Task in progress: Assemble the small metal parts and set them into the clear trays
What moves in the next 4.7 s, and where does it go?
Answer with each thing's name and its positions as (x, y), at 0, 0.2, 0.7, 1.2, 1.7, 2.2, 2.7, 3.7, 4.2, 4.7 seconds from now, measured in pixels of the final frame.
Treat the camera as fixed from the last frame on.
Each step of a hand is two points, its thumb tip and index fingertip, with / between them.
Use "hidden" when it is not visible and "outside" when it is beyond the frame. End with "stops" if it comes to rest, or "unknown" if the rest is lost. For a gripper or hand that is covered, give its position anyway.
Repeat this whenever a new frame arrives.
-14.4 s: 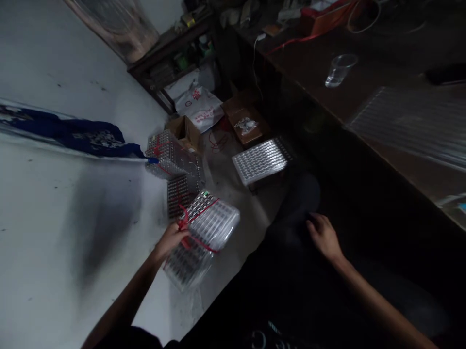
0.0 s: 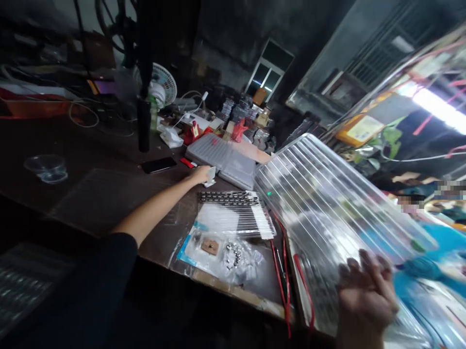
empty clear ribbed tray lid: (339, 199) (370, 212) (438, 293) (371, 272) (367, 271) (353, 258) (329, 233) stops
left hand: (216, 174)/(214, 170) (206, 173)/(207, 161) (175, 201)/(176, 192) (179, 200)/(181, 192) (176, 202)/(183, 189) (179, 201)/(181, 191) (181, 201)/(183, 192) unknown
right hand: (370, 256)/(368, 253) (377, 270)/(413, 281) (431, 337)/(440, 339) (401, 333)/(392, 312) (385, 335)/(392, 320) (390, 327)/(389, 321) (295, 267)/(291, 265) (257, 228)/(252, 225) (253, 224)/(244, 223) (258, 232)/(252, 226)

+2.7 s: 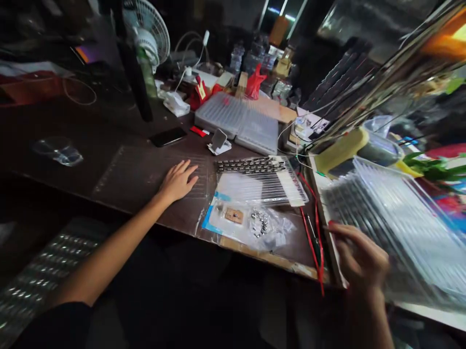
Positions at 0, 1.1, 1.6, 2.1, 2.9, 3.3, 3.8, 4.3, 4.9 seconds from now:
right hand: (342, 243)/(336, 240) (286, 199)/(279, 196) (280, 196)/(270, 195) (288, 204)/(280, 198) (264, 229)/(259, 228) (265, 229)/(264, 234) (269, 234)/(266, 235) stops

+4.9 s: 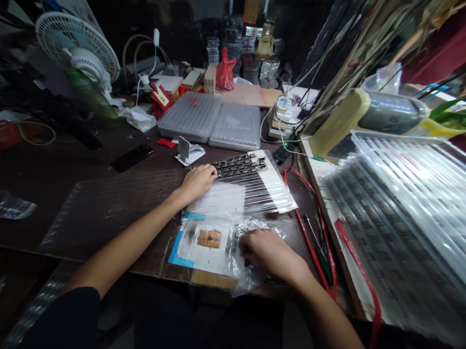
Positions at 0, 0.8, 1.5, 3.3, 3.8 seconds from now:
left hand: (215, 175)/(216, 177) (218, 176)/(219, 175) (225, 230)/(228, 228) unknown
right hand: (250, 251)/(246, 254) (250, 251)/(245, 254) (231, 235)/(227, 238) unknown

